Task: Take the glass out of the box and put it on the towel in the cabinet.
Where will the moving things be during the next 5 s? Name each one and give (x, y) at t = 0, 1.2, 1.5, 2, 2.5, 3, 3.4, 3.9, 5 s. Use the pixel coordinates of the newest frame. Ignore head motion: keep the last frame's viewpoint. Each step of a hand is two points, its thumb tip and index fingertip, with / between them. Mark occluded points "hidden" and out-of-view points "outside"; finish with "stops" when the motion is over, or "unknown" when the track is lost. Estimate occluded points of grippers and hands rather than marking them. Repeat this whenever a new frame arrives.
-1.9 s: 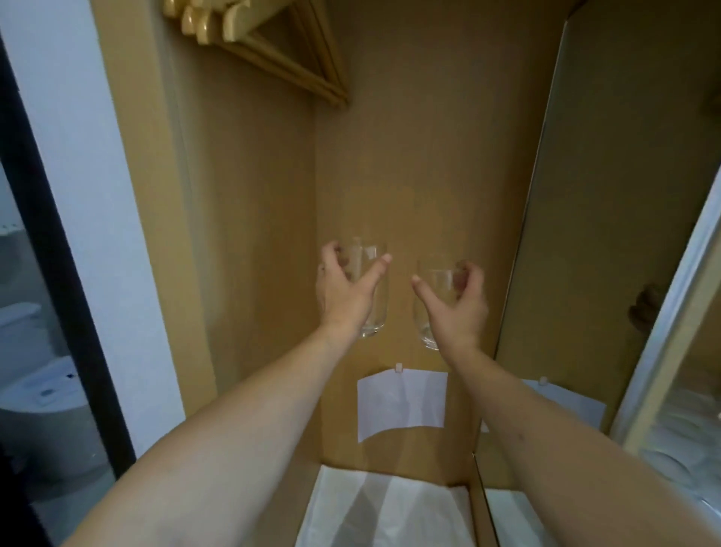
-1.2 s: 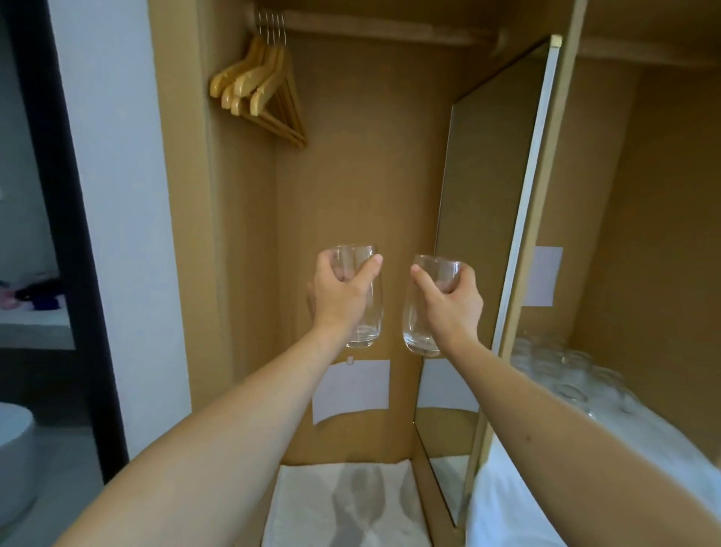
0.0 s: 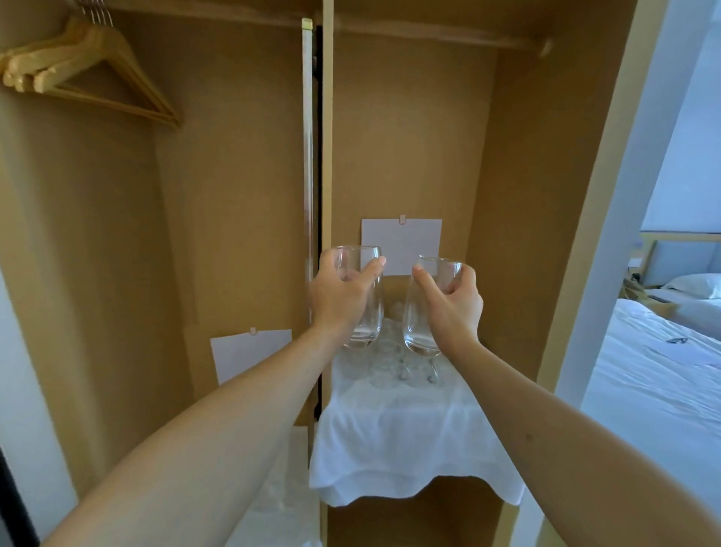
clear glass tumbler: (358, 297) (411, 336) (422, 345) (439, 370) (449, 391) (445, 381) stops
clear glass tumbler: (429, 305) (475, 328) (483, 342) (497, 348) (499, 360) (498, 361) (497, 361) (497, 361) (483, 357)
left hand: (380, 256)/(348, 249) (435, 294)/(417, 295) (450, 301)/(427, 300) (479, 335)/(451, 324) (490, 374)/(458, 348) (484, 362)/(450, 346) (461, 361)/(444, 336) (448, 351)/(454, 343) (452, 359)/(457, 330)
right hand: (419, 265)/(441, 282) (467, 304)/(483, 319) (472, 321)/(491, 330) (484, 337)/(499, 331) (484, 366)/(504, 351) (486, 375)/(504, 357) (485, 375)/(502, 363) (486, 370)/(502, 366) (485, 364)/(485, 339)

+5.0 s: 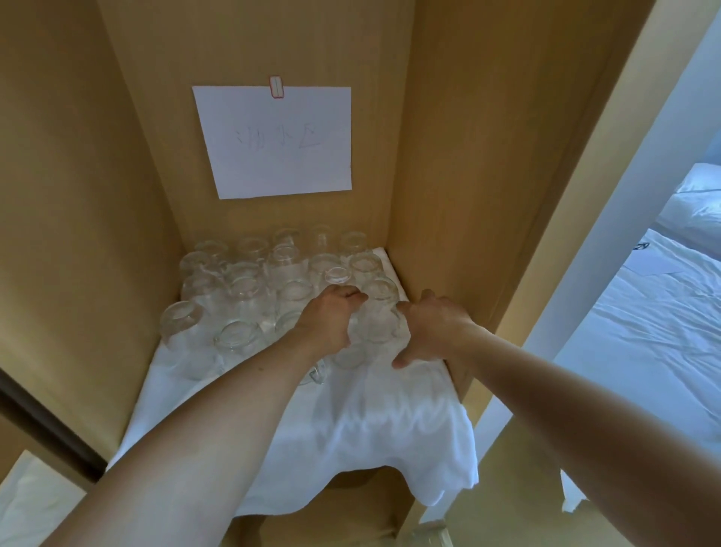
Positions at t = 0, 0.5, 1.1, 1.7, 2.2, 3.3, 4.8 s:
left hand: (349, 343)/(363, 292) (350, 340)/(363, 288) (355, 337)/(360, 277) (302, 302)/(283, 263) (215, 301)/(199, 261) (222, 244)/(207, 229) (223, 246)/(214, 232)
right hand: (392, 365)/(401, 313) (376, 355)/(384, 303) (362, 349)/(377, 291) (318, 313)/(325, 262) (237, 314)/(247, 263) (238, 250)/(246, 224) (239, 263)/(232, 240)

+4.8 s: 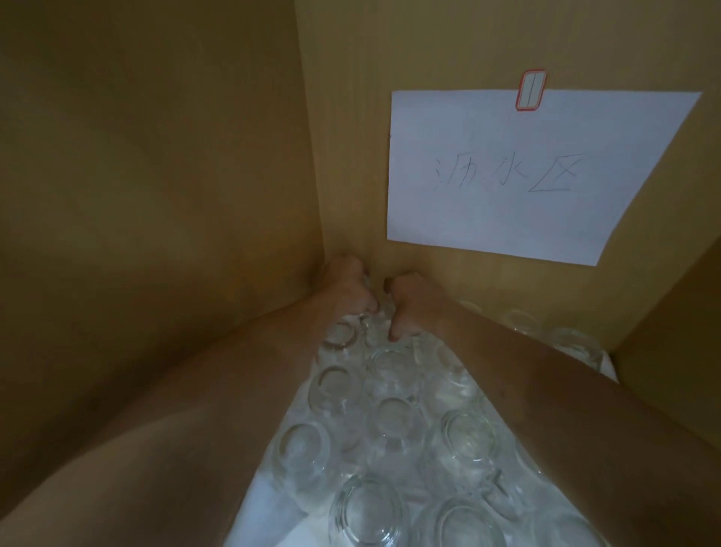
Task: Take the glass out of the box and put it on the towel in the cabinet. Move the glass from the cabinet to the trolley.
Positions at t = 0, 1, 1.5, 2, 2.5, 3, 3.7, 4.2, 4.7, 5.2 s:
dimpled glass mug with handle: (351, 300) (359, 206) (379, 162) (363, 244) (407, 495) hidden hidden hidden hidden hidden
dimpled glass mug with handle: (403, 310) (484, 220) (623, 214) (709, 371) hidden hidden hidden hidden hidden hidden
left hand: (374, 312)/(367, 285) (412, 189)/(371, 139) (356, 102)/(356, 143) (371, 178)/(380, 184) unknown
right hand: (389, 341)/(386, 300) (452, 240)/(506, 164) outside outside/(695, 302) unknown

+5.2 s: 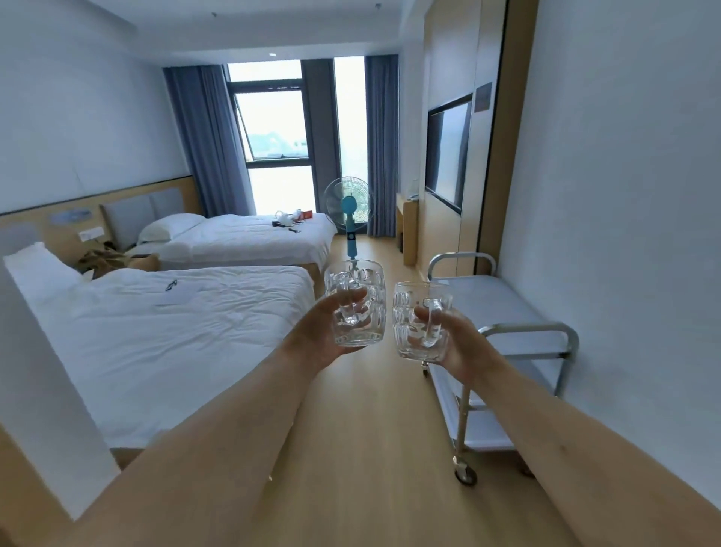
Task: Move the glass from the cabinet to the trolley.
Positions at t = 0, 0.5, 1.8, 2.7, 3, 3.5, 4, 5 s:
dimpled glass mug with handle: (356, 302) (399, 279) (390, 243) (407, 231) (410, 227) (418, 230) (441, 245) (476, 264)
dimpled glass mug with handle: (421, 321) (450, 298) (420, 253) (428, 237) (427, 236) (428, 240) (450, 252) (487, 272)
left hand: (368, 297)/(369, 295) (413, 271)/(407, 277) (398, 238)/(402, 246) (414, 225)/(415, 233) (416, 222)/(418, 231) (422, 229)/(427, 236) (446, 242)/(448, 250) (481, 265)/(480, 266)
right hand: (416, 317)/(410, 303) (443, 290)/(438, 290) (411, 244)/(421, 252) (421, 228)/(430, 238) (423, 229)/(431, 236) (426, 234)/(434, 242) (450, 247)/(456, 255) (479, 268)/(496, 278)

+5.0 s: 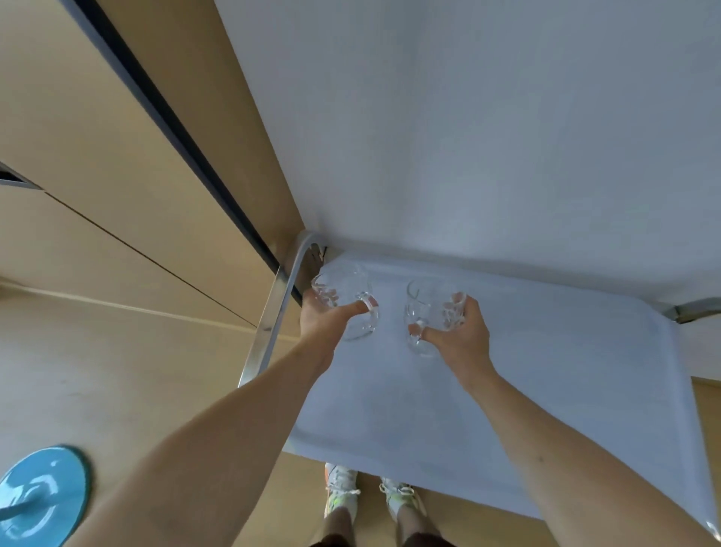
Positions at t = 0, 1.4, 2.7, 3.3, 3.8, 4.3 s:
dimpled glass mug with handle: (346, 305) (352, 296) (352, 259) (351, 263) (341, 277) (341, 277)
dimpled glass mug with handle: (434, 316) (425, 307) (406, 272) (404, 270) (409, 275) (409, 275)
left hand: (372, 301)/(335, 288) (380, 325)/(337, 270) (373, 289)/(336, 246) (374, 291)/(329, 246) (382, 263)/(353, 208) (537, 266)/(537, 172)
right hand: (411, 328)/(446, 298) (384, 326)/(448, 284) (391, 295)/(418, 243) (398, 300)/(408, 238) (405, 291)/(433, 222) (543, 311)/(626, 238)

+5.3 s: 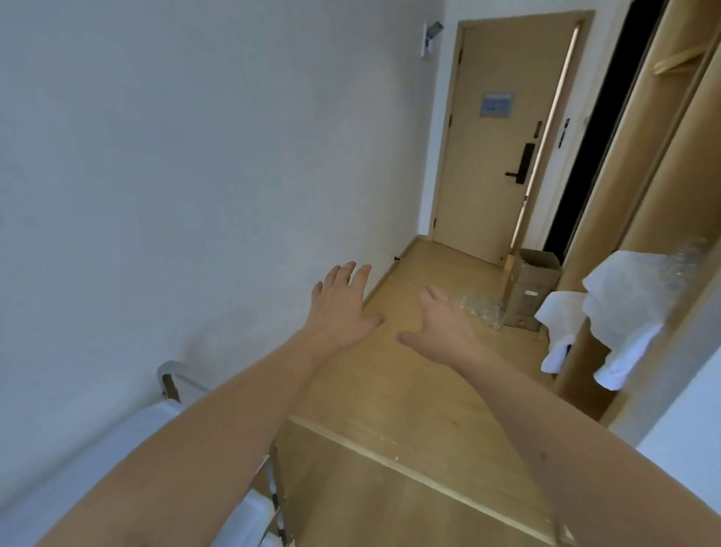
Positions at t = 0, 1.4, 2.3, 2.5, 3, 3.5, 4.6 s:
left hand: (386, 312)/(364, 262) (508, 255)/(507, 230) (571, 235)/(570, 219) (579, 235)/(580, 219) (598, 219)/(604, 209) (616, 220)/(627, 212) outside
right hand: (395, 333)/(411, 281) (515, 261)/(537, 242) (567, 241)/(585, 231) (577, 241)/(598, 231) (596, 229)/(623, 220) (611, 229)/(641, 222) outside

